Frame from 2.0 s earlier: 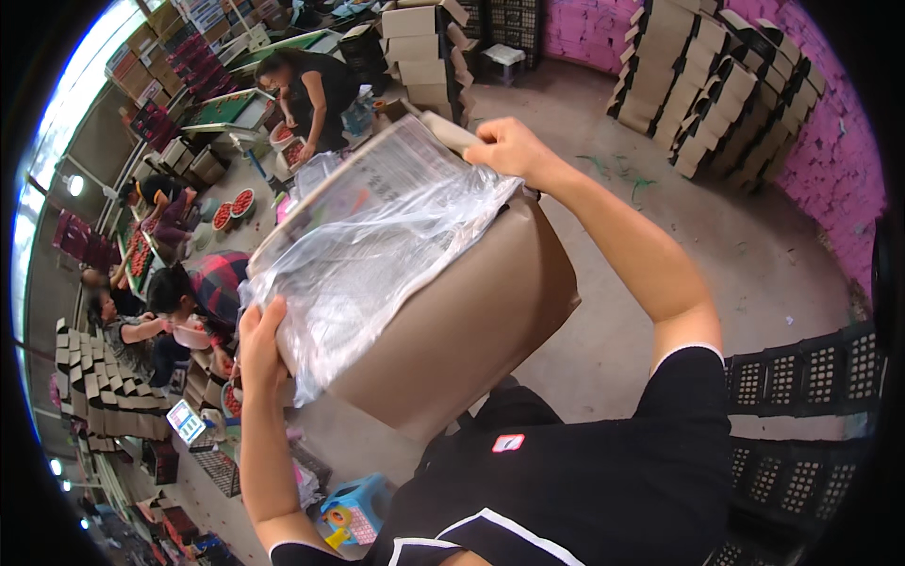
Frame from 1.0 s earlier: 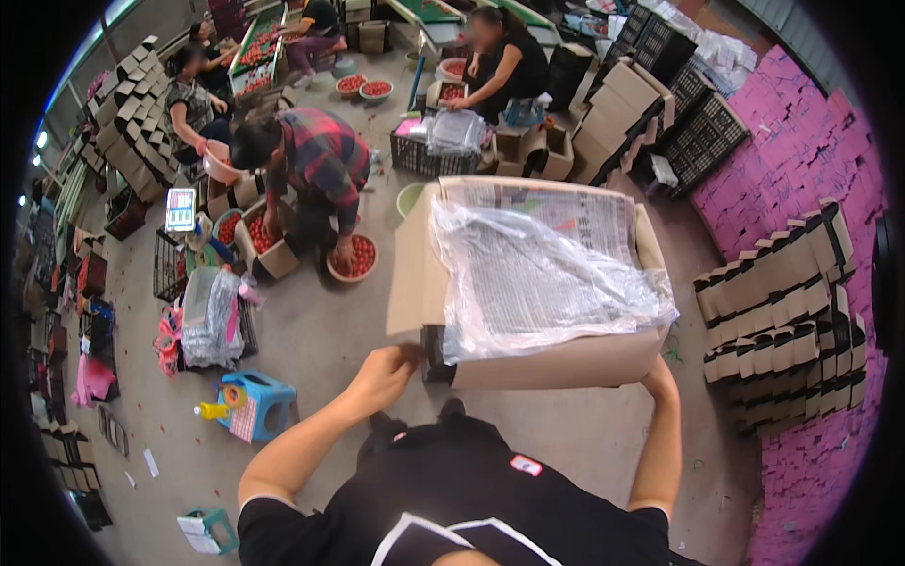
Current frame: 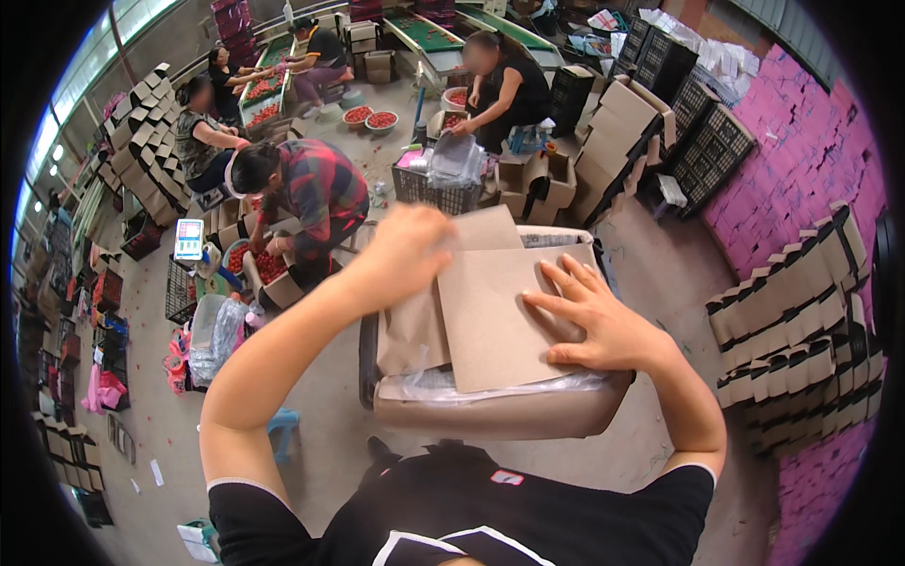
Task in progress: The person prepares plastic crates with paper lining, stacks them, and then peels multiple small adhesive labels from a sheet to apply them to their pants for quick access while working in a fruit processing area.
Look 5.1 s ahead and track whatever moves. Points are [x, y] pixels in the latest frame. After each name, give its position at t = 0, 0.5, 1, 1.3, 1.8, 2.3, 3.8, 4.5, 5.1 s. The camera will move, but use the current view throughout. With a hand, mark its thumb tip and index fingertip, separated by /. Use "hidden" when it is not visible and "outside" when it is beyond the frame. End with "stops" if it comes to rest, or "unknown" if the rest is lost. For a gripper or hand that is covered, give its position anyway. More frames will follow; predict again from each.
black crate lined with brown paper: [488, 325] [496, 322] [500, 315] [500, 319] [498, 326] [495, 338] [492, 313] [496, 315] [495, 299]
left hand: [449, 267]/[460, 242] [494, 316]/[506, 264] [498, 321]/[506, 275] [426, 230]/[425, 169] [400, 280]/[411, 264] [517, 290]/[546, 249] [400, 345]/[391, 342] [388, 245]/[389, 250] [402, 260]/[407, 230]
right hand: [552, 356]/[532, 299] [587, 253]/[580, 235] [606, 198]/[596, 190] [603, 311]/[579, 296] [595, 265]/[578, 249] [607, 286]/[581, 276] [610, 334]/[616, 332] [620, 265]/[617, 263] [613, 272]/[605, 245]

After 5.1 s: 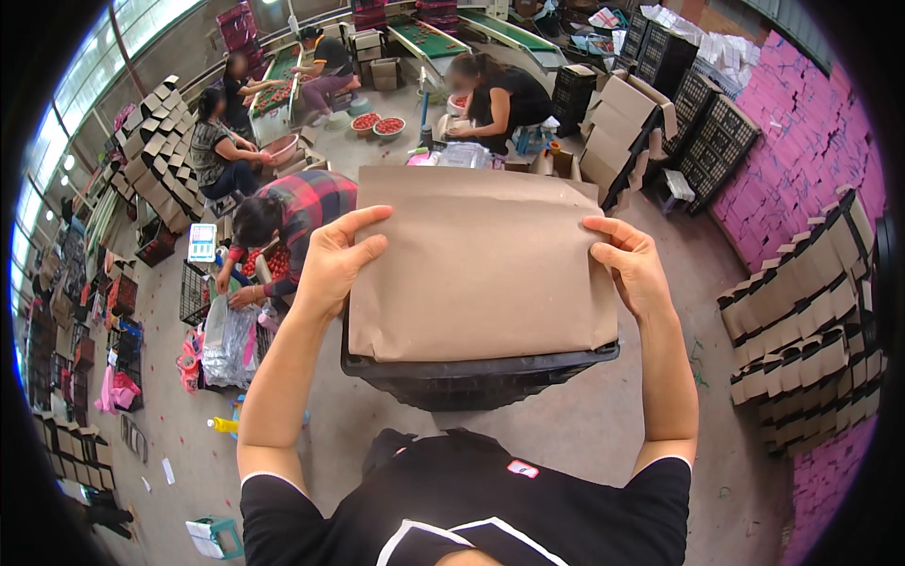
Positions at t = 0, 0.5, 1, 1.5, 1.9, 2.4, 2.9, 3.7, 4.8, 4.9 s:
black crate lined with brown paper: [481, 283] [485, 298] [488, 303] [487, 298] [493, 294] [487, 279] [472, 282] [464, 305] [494, 328] [488, 322]
left hand: [384, 242]/[389, 215] [374, 226]/[370, 226] [484, 327]/[507, 279] [396, 278]/[395, 241] [336, 411]/[335, 407] [385, 388]/[356, 378] [323, 370]/[324, 373] [467, 292]/[471, 276] [445, 313]/[457, 257] unknown
right hand: [593, 249]/[584, 224] [609, 238]/[609, 237] [573, 261]/[576, 235] [581, 293]/[584, 244] [581, 302]/[578, 256] [578, 282]/[573, 244] [566, 288]/[562, 248] [543, 312]/[533, 272] [483, 475]/[481, 475] [470, 482]/[466, 482]

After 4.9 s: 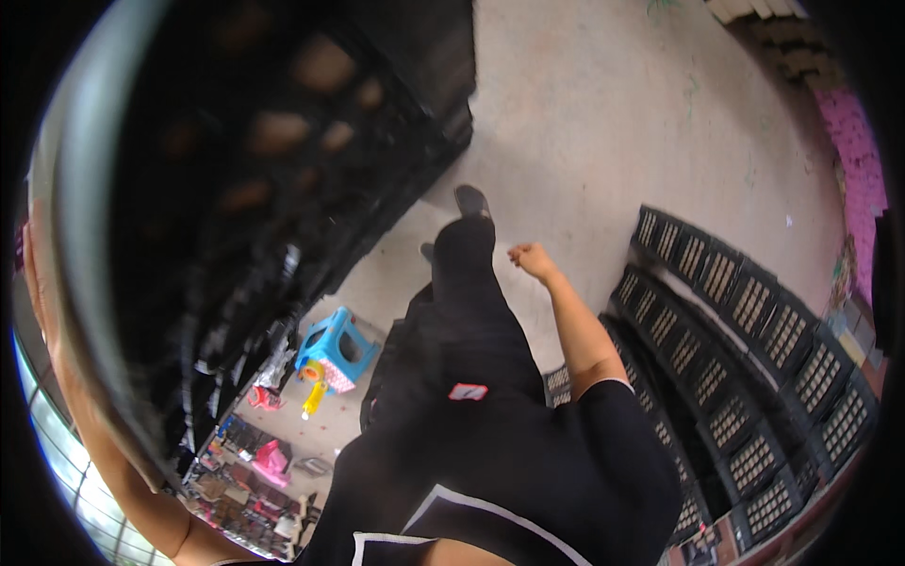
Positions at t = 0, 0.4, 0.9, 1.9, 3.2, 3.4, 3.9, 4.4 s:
sheet of red-bordered labels: [337, 378] [337, 378] [337, 377] [339, 375] [349, 387] [333, 391] [332, 397] [344, 386]
right hand: [510, 254]/[507, 255] [486, 332]/[490, 301] [464, 297]/[456, 276] [328, 358]/[329, 351] [338, 380]/[337, 377] [330, 385]/[331, 386] [332, 392]/[331, 395] [337, 384]/[343, 379]

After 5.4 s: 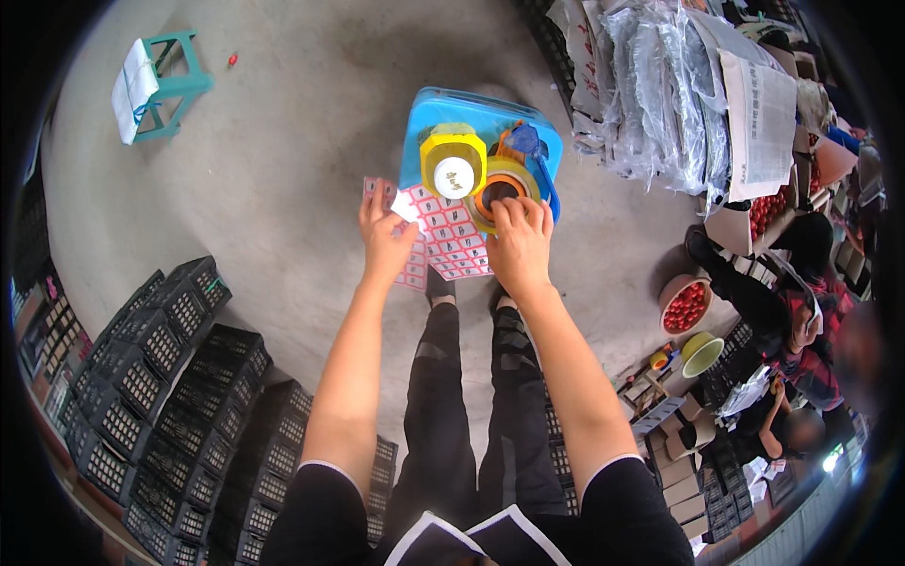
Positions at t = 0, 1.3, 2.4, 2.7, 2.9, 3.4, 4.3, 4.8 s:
sheet of red-bordered B labels: [396, 233] outside outside outside outside outside outside outside
tape roll with orange core and blue dispenser: [503, 195] [503, 215] stops
left hand: [413, 224]/[408, 218] outside outside outside outside outside outside outside
right hand: [494, 231]/[495, 210] outside outside outside outside outside outside outside

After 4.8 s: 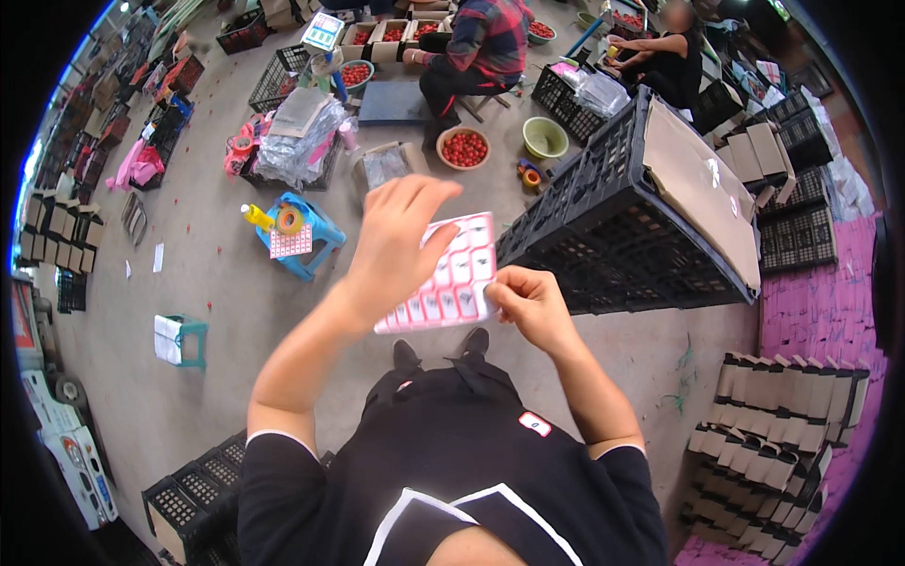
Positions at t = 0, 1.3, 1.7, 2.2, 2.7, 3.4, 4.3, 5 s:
sheet of red-bordered B labels: [445, 277] [352, 366] [368, 362] [397, 369] [414, 363] [380, 351] [382, 356] [400, 353]
small red-bordered label: hidden [425, 374] [491, 345] [470, 357] stops
small red-bordered label: hidden hidden hidden hidden hidden [425, 377] [465, 353] [477, 356]
left hand: [450, 214]/[448, 202] [425, 384]/[422, 370] [401, 392]/[398, 377] [417, 393]/[413, 376] [431, 390]/[426, 371] [427, 390]/[425, 376] [400, 393]/[401, 387] [421, 393]/[427, 390]
right hand: [489, 288]/[485, 298] [435, 377]/[431, 366] [488, 342]/[488, 346] [458, 374]/[457, 363] [443, 372]/[446, 348] [434, 380]/[434, 368] [470, 351]/[467, 354] [420, 384]/[414, 369]

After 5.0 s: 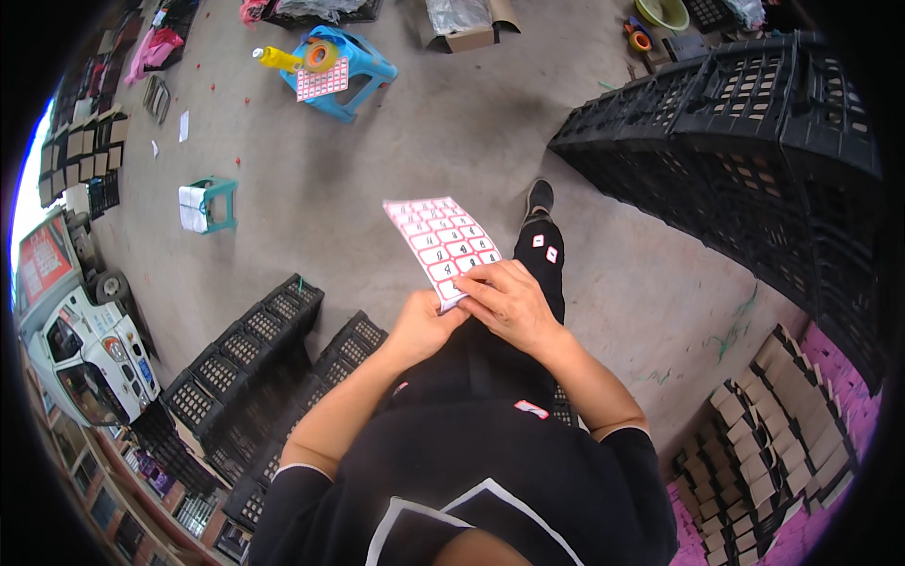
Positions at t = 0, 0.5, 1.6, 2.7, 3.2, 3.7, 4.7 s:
sheet of red-bordered B labels: [444, 248] [466, 309] [457, 302] [470, 262] [439, 272] [464, 255] [459, 268]
small red-bordered label: hidden [484, 307] [533, 269] stops
small red-bordered label: hidden hidden [499, 307] hidden [558, 283] stops
left hand: [466, 310]/[475, 305] [461, 325]/[469, 332] [469, 320]/[470, 320] [478, 301]/[481, 293] [479, 312]/[481, 311] [483, 309]/[489, 307] [465, 294]/[468, 285]
right hand: [467, 301]/[461, 281] [487, 298]/[485, 300] [497, 308]/[492, 309] [505, 304]/[514, 280] [500, 314]/[496, 306] [495, 315]/[494, 305] [495, 284]/[493, 269]

